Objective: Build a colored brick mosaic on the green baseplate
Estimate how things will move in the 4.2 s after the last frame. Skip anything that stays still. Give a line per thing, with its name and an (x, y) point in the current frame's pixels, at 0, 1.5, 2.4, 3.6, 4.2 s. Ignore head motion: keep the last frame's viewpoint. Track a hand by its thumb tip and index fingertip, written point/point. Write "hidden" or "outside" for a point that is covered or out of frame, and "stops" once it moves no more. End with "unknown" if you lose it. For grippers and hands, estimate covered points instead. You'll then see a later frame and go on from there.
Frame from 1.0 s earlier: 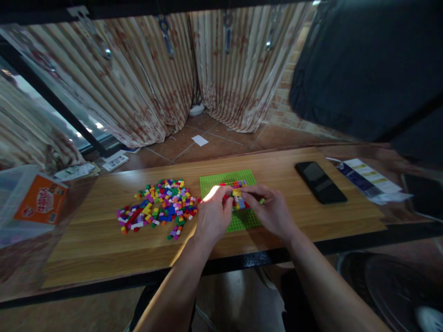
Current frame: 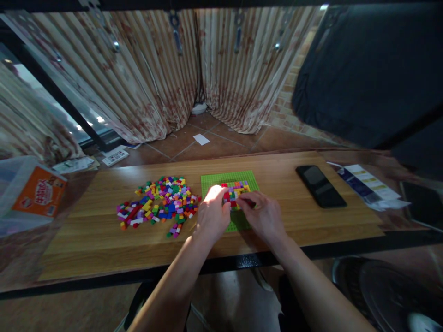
long red brick: (132, 214) (132, 214) (131, 209) hidden (210, 193)
left hand: (227, 203)/(231, 191) (243, 212)/(242, 195) (132, 214)/(136, 211) (225, 194)/(224, 187) (225, 190)/(222, 183)
right hand: (240, 199)/(237, 201) (249, 194)/(247, 196) (240, 196)/(239, 196) (232, 213)/(230, 190) (248, 209)/(247, 190)

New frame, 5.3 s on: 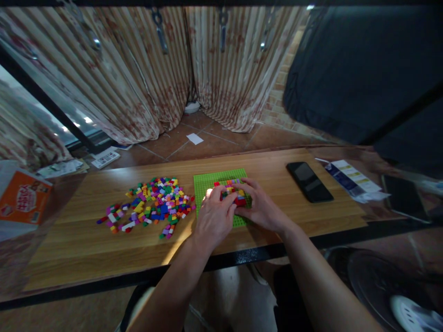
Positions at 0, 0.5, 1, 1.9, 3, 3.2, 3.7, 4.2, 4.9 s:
left hand: (233, 206)/(238, 194) (225, 208)/(239, 196) (228, 206)/(239, 196) (202, 195)/(209, 186) (127, 199)/(130, 196) (130, 204)/(136, 199) (149, 222)/(161, 218) (150, 219)/(158, 216) (224, 205)/(226, 209)
right hand: (235, 209)/(231, 187) (237, 204)/(232, 186) (237, 202)/(232, 187) (242, 193)/(242, 187) (245, 190)/(242, 191) (243, 190)/(241, 191) (243, 189)/(241, 191) (244, 190)/(241, 191) (229, 208)/(219, 205)

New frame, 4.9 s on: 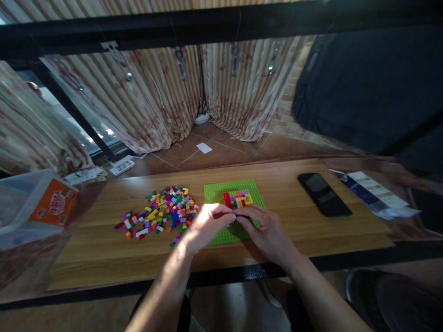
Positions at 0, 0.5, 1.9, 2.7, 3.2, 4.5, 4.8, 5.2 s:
small blue brick: (234, 212) (267, 199) (252, 208) hidden hidden (249, 208) stops
left hand: (234, 216)/(236, 220) (230, 198)/(230, 203) (245, 219)/(250, 208) (244, 218)/(249, 207) (246, 219)/(250, 206) (201, 208)/(204, 214) (204, 204)/(207, 206) (232, 209)/(233, 214)
right hand: (239, 219)/(229, 216) (271, 202)/(266, 200) (255, 209)/(250, 208) (251, 203)/(251, 204) (250, 203)/(250, 205) (252, 199)/(251, 202) (255, 196)/(253, 198) (246, 205)/(238, 202)

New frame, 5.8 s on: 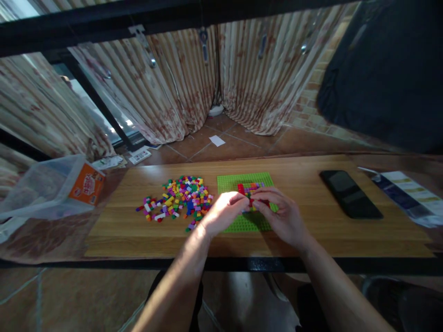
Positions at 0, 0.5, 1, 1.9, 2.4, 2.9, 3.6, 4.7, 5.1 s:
small purple brick: hidden hidden hidden hidden hidden hidden hidden (250, 199) (266, 193)
left hand: (249, 200)/(249, 210) (241, 200)/(239, 208) (241, 202)/(239, 210) (241, 202)/(240, 208) (241, 202)/(240, 209) (213, 192)/(217, 193) (200, 199)/(207, 194) (249, 203)/(250, 201) (246, 199)/(248, 199)
right hand: (256, 202)/(251, 200) (264, 198)/(261, 197) (263, 197)/(260, 196) (261, 195)/(261, 194) (261, 195)/(261, 194) (271, 189)/(270, 190) (267, 190)/(268, 192) (253, 202)/(249, 201) (266, 194)/(264, 195)

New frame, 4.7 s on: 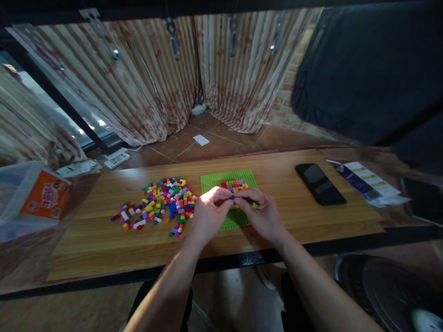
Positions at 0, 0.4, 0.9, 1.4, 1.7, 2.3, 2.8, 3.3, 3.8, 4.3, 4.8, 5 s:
small purple brick: (233, 197) (248, 191) (247, 193) (246, 193) (246, 193) (249, 193) (249, 193) (254, 189) (250, 189) stops
left hand: (232, 202)/(233, 199) (229, 198)/(231, 198) (226, 197)/(228, 197) (225, 198)/(227, 198) (224, 198)/(226, 199) (222, 199)/(225, 200) (222, 199)/(226, 201) (187, 195)/(192, 193) (194, 199)/(197, 199) (212, 197)/(214, 199) (231, 199)/(233, 201) (233, 198)/(232, 199)
right hand: (236, 200)/(232, 200) (248, 192)/(246, 193) (248, 193)/(247, 197) (248, 193)/(246, 197) (247, 194)/(246, 196) (248, 194)/(249, 193) (248, 193)/(249, 192) (252, 189)/(252, 190) (249, 189)/(248, 191) stops

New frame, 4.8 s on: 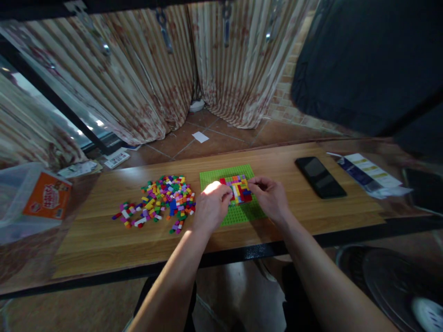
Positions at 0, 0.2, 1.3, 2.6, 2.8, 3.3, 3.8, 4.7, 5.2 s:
left hand: (230, 195)/(232, 197) (232, 193)/(231, 195) (229, 193)/(232, 197) (198, 206)/(202, 207) (198, 203)/(202, 206) (225, 197)/(229, 196) (228, 196)/(233, 195) (227, 194)/(230, 185) (227, 194)/(227, 179)
right hand: (248, 184)/(246, 185) (248, 184)/(245, 186) (236, 190)/(238, 188) (241, 185)/(240, 185) (241, 185)/(240, 184) (243, 184)/(241, 184) (243, 185)/(241, 184) (234, 190)/(236, 179) (234, 190)/(237, 178)

